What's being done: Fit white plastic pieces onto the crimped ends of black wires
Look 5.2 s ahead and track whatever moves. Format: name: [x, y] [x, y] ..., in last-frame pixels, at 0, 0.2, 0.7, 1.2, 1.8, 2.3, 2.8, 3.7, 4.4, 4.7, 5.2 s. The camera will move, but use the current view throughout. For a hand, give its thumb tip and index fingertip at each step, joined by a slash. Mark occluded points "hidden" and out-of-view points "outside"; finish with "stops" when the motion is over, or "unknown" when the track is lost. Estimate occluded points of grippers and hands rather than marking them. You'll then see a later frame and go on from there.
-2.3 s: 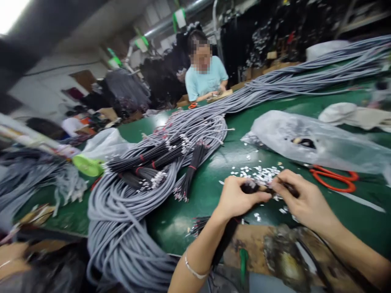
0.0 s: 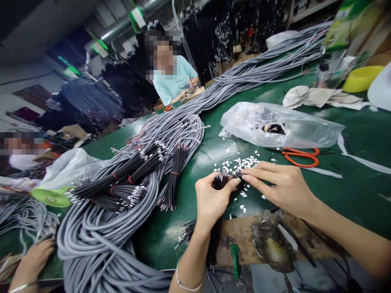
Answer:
bundle of black wires with crimped ends: [219, 215] [219, 215] [218, 217] [220, 218] [222, 217] [223, 218] [222, 218] [229, 218] [224, 213] [223, 211] [225, 214]
dark metal tweezers: [255, 178] [256, 178] [257, 179] [261, 176] [261, 174] [259, 177] [263, 173] [264, 173] [244, 182] [250, 178] [262, 175]
left hand: [239, 178]/[233, 182] [239, 178]/[235, 181] [240, 178]/[233, 182] [242, 181]/[239, 192] [247, 184]/[241, 184] [247, 181]/[244, 182] [248, 183]/[245, 187] [250, 180]/[244, 189] unknown
right hand: [247, 177]/[242, 173] [248, 176]/[242, 173] [246, 177]/[240, 173] [246, 179]/[242, 172] [246, 173]/[253, 182] [248, 174]/[242, 175] [248, 173]/[243, 176] [253, 180]/[256, 185] [255, 182]/[234, 171] [255, 180]/[242, 172] [249, 172]/[238, 166]

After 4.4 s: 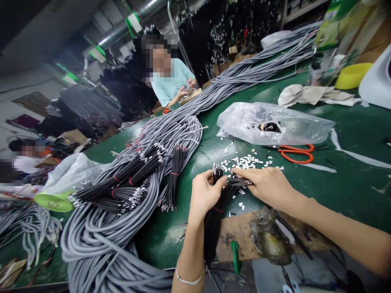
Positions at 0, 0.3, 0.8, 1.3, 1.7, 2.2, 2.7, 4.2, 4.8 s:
dark metal tweezers: [242, 180] [247, 176] [257, 172] [254, 175] [254, 176] [260, 171] [251, 174] [249, 177] [249, 172]
right hand: [252, 180]/[232, 170] [252, 178]/[240, 171] [245, 170]/[234, 165] [242, 176]/[232, 167] [242, 175]/[235, 168] [244, 173]/[237, 167] [258, 176]/[245, 173] [239, 177]/[234, 178] [245, 171]/[238, 167]

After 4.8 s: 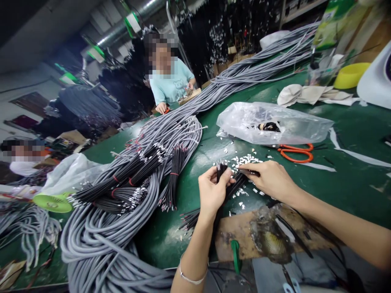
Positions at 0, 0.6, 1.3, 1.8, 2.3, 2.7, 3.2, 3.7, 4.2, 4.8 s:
dark metal tweezers: [249, 172] [255, 176] [252, 177] [255, 171] [254, 175] [258, 172] [256, 177] [254, 177] [247, 174] [255, 180]
left hand: [232, 169]/[232, 173] [238, 173]/[237, 175] [237, 174]/[233, 181] [235, 172]/[232, 173] [237, 174]/[231, 174] [237, 173]/[236, 176] [243, 178]/[242, 189] [242, 177]/[239, 179] [228, 171]/[228, 172] [234, 174]/[228, 180]
right hand: [246, 170]/[238, 166] [247, 175]/[233, 166] [245, 179]/[231, 166] [242, 174]/[235, 160] [242, 174]/[235, 169] [244, 171]/[239, 168] [255, 174]/[241, 176] [249, 177]/[246, 178] [244, 176]/[231, 163] [245, 180]/[231, 170]

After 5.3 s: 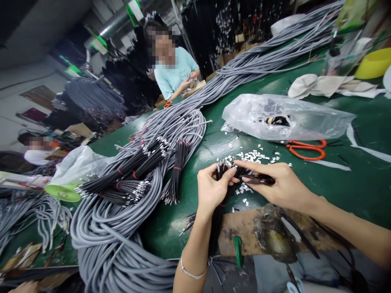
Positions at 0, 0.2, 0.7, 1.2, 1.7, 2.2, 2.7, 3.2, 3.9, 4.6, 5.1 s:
bundle of black wires with crimped ends: [219, 208] [220, 208] [221, 209] [222, 209] [224, 211] [224, 211] [224, 212] [234, 211] [221, 202] [224, 208] [223, 210]
dark metal tweezers: [258, 178] [259, 174] [261, 172] [263, 173] [263, 172] [265, 170] [267, 171] [265, 175] [250, 175] [262, 169] [261, 173]
left hand: [238, 167]/[234, 170] [239, 167]/[237, 171] [243, 170]/[236, 172] [244, 172]/[241, 176] [249, 175]/[248, 187] [251, 174]/[246, 181] [254, 175]/[249, 187] [253, 171]/[248, 182] [231, 168]/[231, 169] [243, 170]/[240, 175] [244, 171]/[237, 175]
right hand: [249, 180]/[236, 161] [246, 177]/[236, 160] [248, 170]/[240, 161] [249, 170]/[241, 165] [255, 170]/[246, 171] [252, 170]/[247, 170] [251, 172]/[248, 174] [258, 176]/[259, 180] [255, 173]/[241, 165] [250, 169]/[241, 160] [248, 170]/[240, 163]

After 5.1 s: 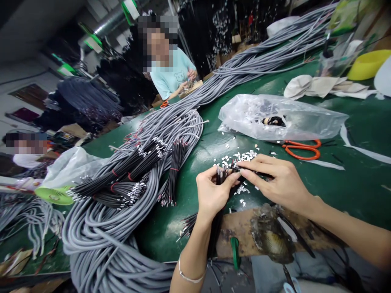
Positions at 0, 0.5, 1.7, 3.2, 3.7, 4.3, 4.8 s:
left hand: [241, 172]/[234, 175] [241, 173]/[240, 179] [234, 171]/[233, 170] [238, 170]/[231, 174] [243, 172]/[241, 183] [249, 174]/[247, 180] [250, 174]/[250, 177]
right hand: [244, 171]/[237, 163] [246, 171]/[239, 164] [250, 173]/[238, 165] [245, 169]/[239, 163] [247, 171]/[241, 165] [250, 169]/[244, 169] [257, 169]/[248, 171]

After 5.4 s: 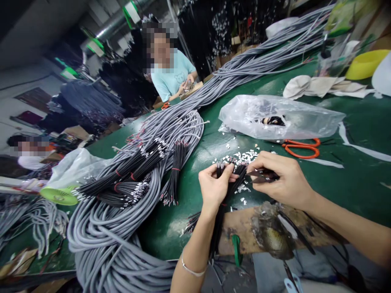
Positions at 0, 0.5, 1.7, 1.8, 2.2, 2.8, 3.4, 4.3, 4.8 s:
dark metal tweezers: [263, 175] [253, 167] [254, 171] [254, 172] [258, 170] [258, 170] [246, 170] [252, 171] [257, 167]
left hand: [236, 165]/[236, 168] [231, 166]/[230, 171] [236, 171]/[231, 172] [236, 171]/[231, 172] [240, 172]/[236, 182] [251, 176]/[243, 179] [232, 172]/[234, 171] [236, 171]/[229, 174] [239, 172]/[235, 176]
right hand: [251, 174]/[248, 174] [252, 168]/[242, 165] [243, 170]/[234, 164] [243, 170]/[235, 165] [245, 171]/[238, 162] [252, 173]/[253, 177] [249, 170]/[238, 166] [242, 168]/[235, 165] [243, 167]/[237, 165]

